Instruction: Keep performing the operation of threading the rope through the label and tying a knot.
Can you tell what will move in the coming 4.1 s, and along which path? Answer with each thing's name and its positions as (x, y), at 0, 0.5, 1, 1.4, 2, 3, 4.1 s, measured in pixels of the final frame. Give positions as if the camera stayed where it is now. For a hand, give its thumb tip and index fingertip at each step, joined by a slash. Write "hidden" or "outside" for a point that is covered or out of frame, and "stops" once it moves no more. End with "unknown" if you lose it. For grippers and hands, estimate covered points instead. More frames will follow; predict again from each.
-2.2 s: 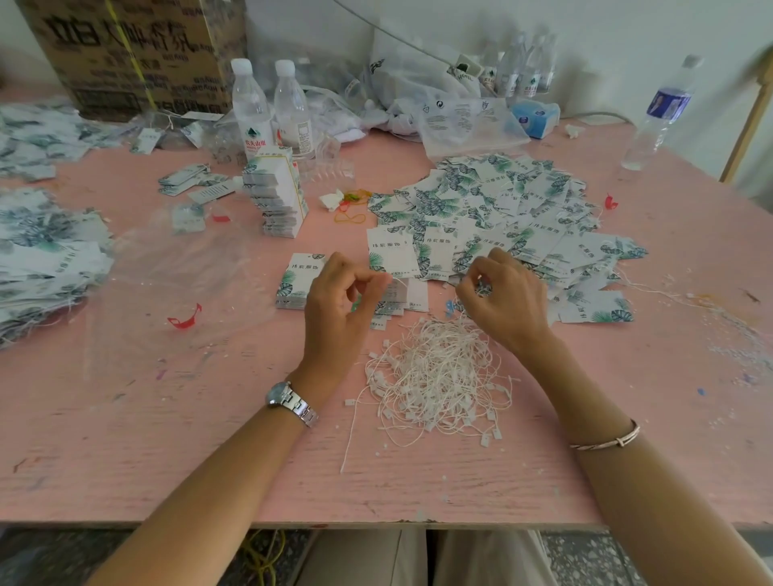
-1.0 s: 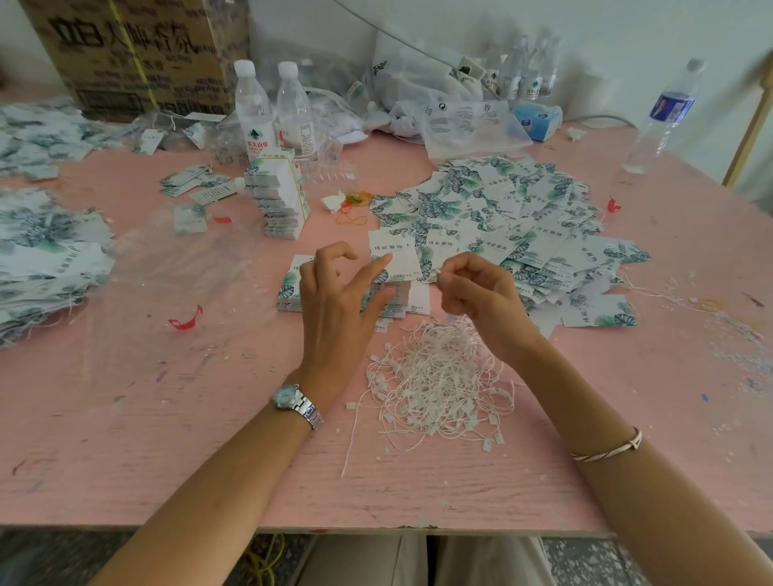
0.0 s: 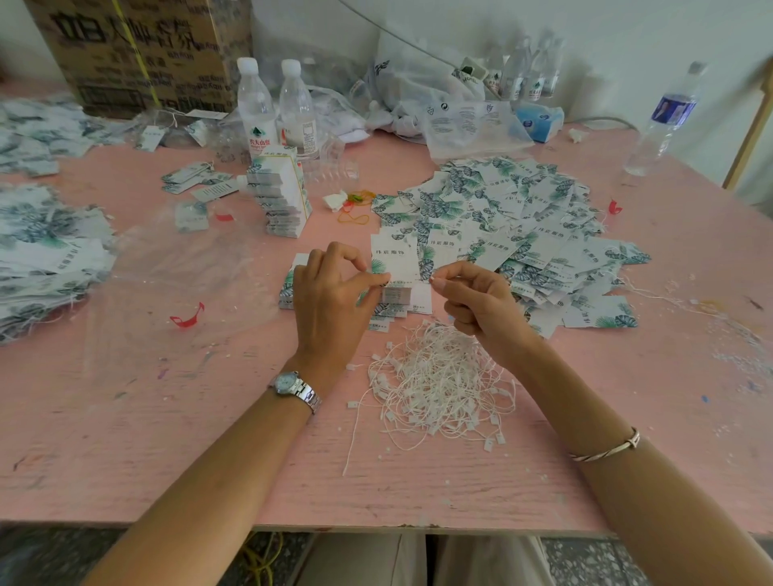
large white leaf-print label: (395, 256) (408, 269) (430, 276) (408, 306) (398, 321) (408, 313) (410, 334)
white tag string: (419, 282) (441, 275) (444, 275) (432, 301) (433, 314) (422, 283) (423, 289)
left hand: (379, 281)/(378, 271) (409, 285)/(405, 284) (391, 272)/(380, 242) (390, 277)/(392, 289) (404, 282)/(398, 288) (394, 278)/(391, 284) (414, 293)/(414, 284)
right hand: (434, 283)/(436, 286) (442, 273)/(446, 276) (447, 278)/(446, 278) (420, 300)/(420, 302) (418, 318)/(416, 320) (423, 285)/(421, 287) (428, 296)/(417, 288)

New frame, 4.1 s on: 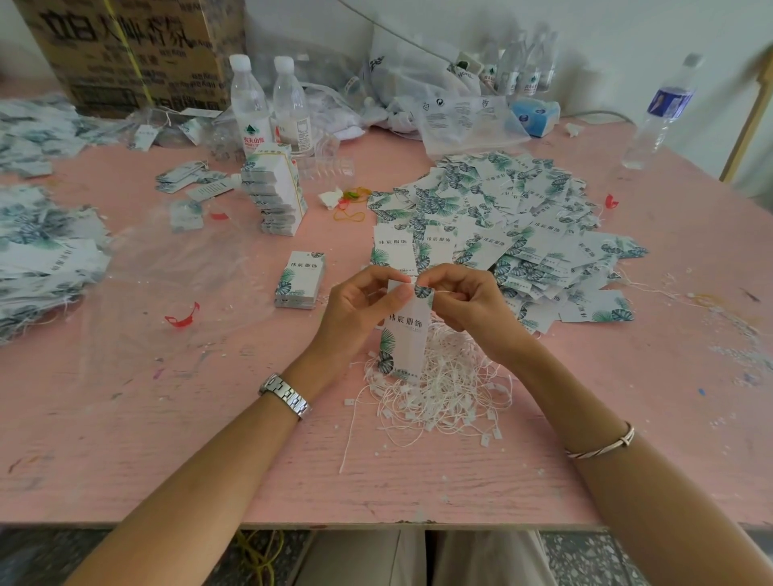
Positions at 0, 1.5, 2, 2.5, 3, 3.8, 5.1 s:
left hand: (410, 290)/(409, 281) (408, 289)/(401, 288) (405, 286)/(397, 286) (357, 259)/(350, 239) (329, 285)/(318, 253) (316, 275)/(307, 276) (312, 289)/(305, 283)
right hand: (423, 292)/(411, 285) (417, 286)/(406, 270) (411, 288)/(407, 288) (420, 284)/(422, 291) (426, 280)/(429, 288) (421, 283)/(424, 289) (420, 287)/(423, 293)

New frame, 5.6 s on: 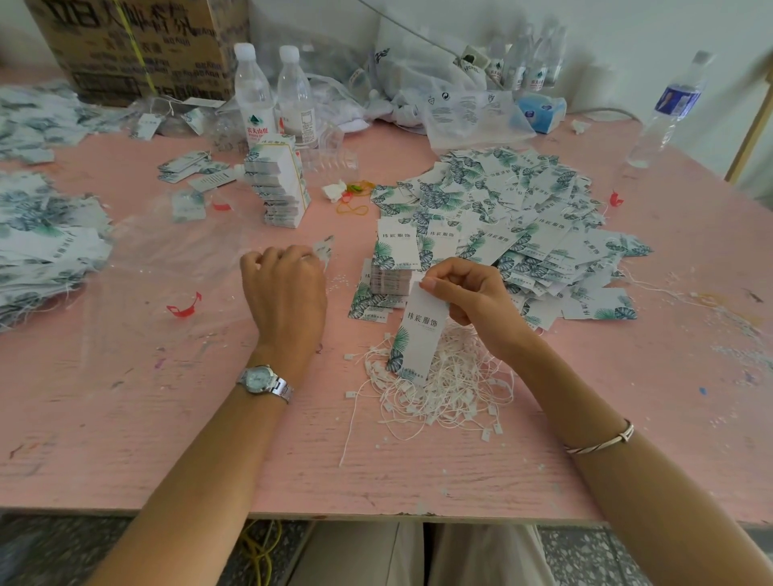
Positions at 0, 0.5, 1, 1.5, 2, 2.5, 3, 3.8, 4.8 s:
large white leaf-print label: (418, 329) (416, 328) (422, 325) (428, 331) (440, 329) (432, 348) (449, 326) (448, 338) (442, 333)
small white leaf-print label: (321, 253) (321, 270) (396, 265) (402, 269) (407, 287) (403, 303) (396, 302) (409, 317) (399, 317)
white tag string: (417, 280) (415, 276) (413, 279) (422, 278) (435, 274) (428, 288) (427, 271) (426, 278) (418, 278)
left hand: (307, 260)/(312, 263) (338, 235)/(329, 244) (397, 267)/(391, 276) (408, 277)/(403, 288) (436, 309)/(428, 278) (400, 270)/(406, 270) (397, 264)/(401, 273) (416, 281)/(416, 280) (410, 275)/(408, 281)

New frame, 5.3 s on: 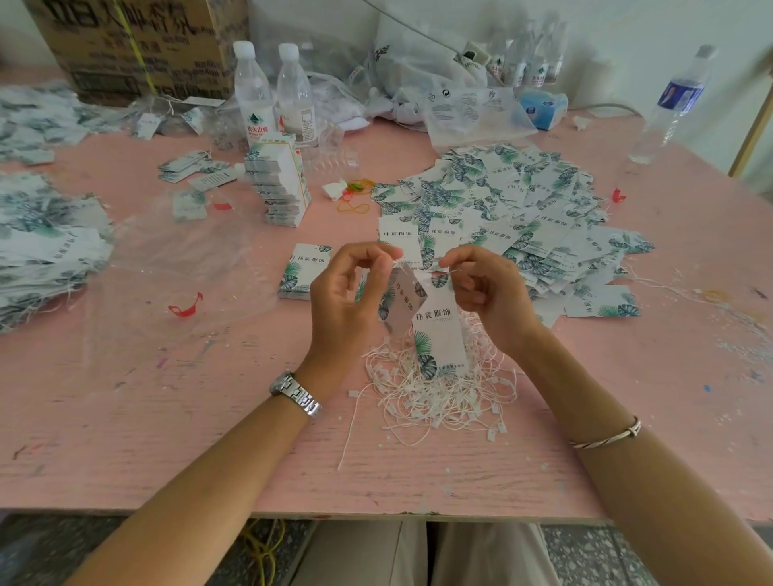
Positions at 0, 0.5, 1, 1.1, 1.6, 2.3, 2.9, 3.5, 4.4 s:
large white leaf-print label: (440, 326) (433, 315) (429, 314) (428, 310) (426, 308) (424, 313) (426, 316) (427, 322) (428, 323)
small white leaf-print label: (402, 300) (399, 297) (393, 293) (391, 291) (390, 289) (393, 294) (391, 295) hidden hidden
white tag string: (419, 268) (395, 266) (390, 264) (390, 264) (386, 261) (394, 268) (426, 267) (419, 277) (421, 276)
left hand: (385, 261)/(390, 261) (365, 252)/(368, 245) (357, 249)/(354, 227) (360, 250)/(361, 237) (352, 250)/(357, 244) (370, 253)/(372, 248) (414, 277)/(418, 265) (415, 285)/(413, 284) (420, 285)/(415, 284)
right hand: (459, 271)/(442, 268) (461, 272)/(450, 267) (469, 250)/(463, 237) (474, 244)/(465, 238) (477, 243)/(462, 252) (466, 249)/(457, 238) (442, 261)/(432, 253) (426, 275)/(423, 275) (425, 278)/(423, 262)

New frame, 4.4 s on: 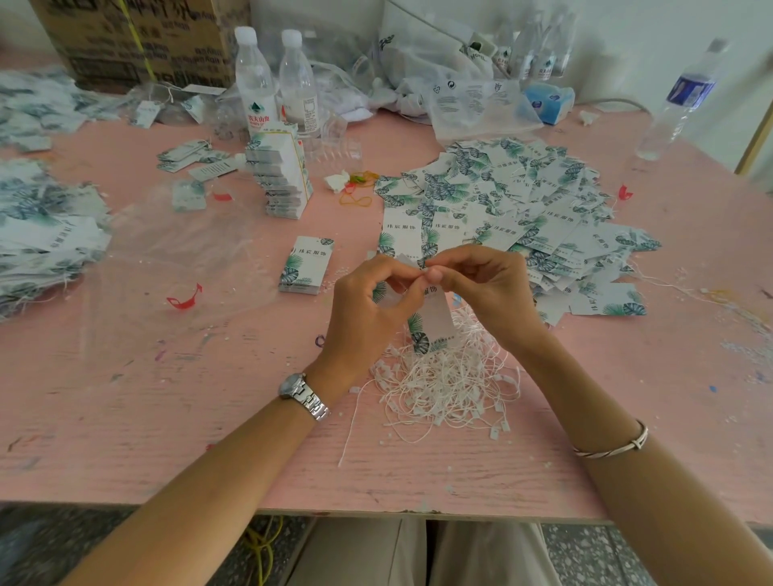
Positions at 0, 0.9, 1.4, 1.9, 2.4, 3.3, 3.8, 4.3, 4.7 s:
large white leaf-print label: (431, 319) (431, 317) (429, 321) (427, 322) (424, 319) (445, 316) (457, 326) (427, 288) (411, 274)
small white leaf-print label: hidden hidden hidden hidden (389, 288) (438, 315) (416, 314) (391, 289) (383, 288)
white tag string: (425, 271) (426, 270) (427, 281) (424, 279) (429, 264) (479, 249) (483, 240) (441, 248) hidden
left hand: (424, 280)/(419, 279) (424, 278)/(420, 276) (421, 284)/(416, 285) (424, 280)/(417, 283) (429, 273)/(412, 250) (454, 301)/(456, 254) (432, 289)/(439, 273) (398, 256)/(398, 244) (385, 250)/(377, 243)
right hand: (430, 273)/(428, 256) (432, 269)/(430, 265) (428, 277)/(424, 275) (427, 276)/(423, 274) (436, 267)/(432, 275) (489, 232)/(482, 234) (506, 220)/(505, 225) (448, 257)/(441, 256) (407, 284)/(418, 279)

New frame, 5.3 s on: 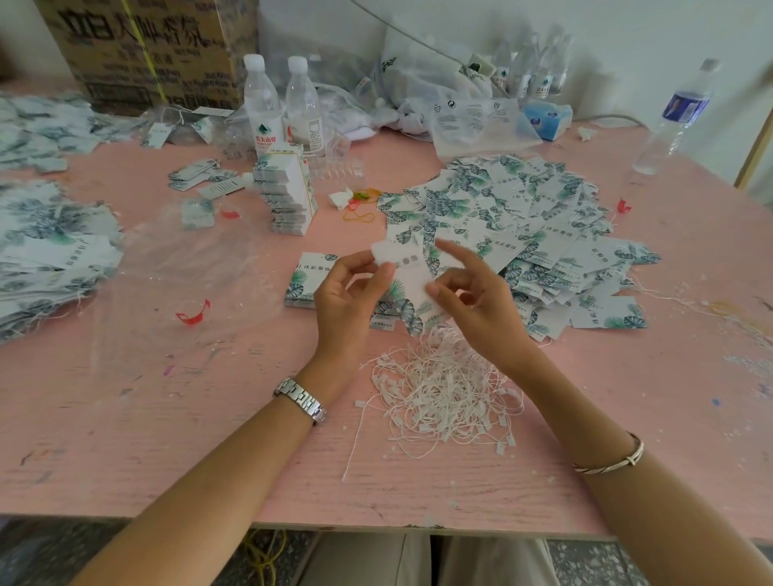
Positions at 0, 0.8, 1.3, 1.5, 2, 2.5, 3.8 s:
large white leaf-print label: (418, 288) (547, 247) stops
white tag string: hidden hidden hidden hidden hidden (421, 333) (391, 275)
left hand: (389, 269)/(378, 257) (420, 292)/(418, 288) (419, 292)/(416, 289) (418, 291)/(414, 288) (416, 297)/(416, 292) (419, 315)/(423, 301) (351, 257)/(357, 259)
right hand: (430, 284)/(433, 247) (542, 251)/(559, 245) (494, 250)/(487, 251) (432, 297)/(434, 302) (421, 334)/(428, 338) (421, 333)/(423, 331) (427, 306)/(427, 311)

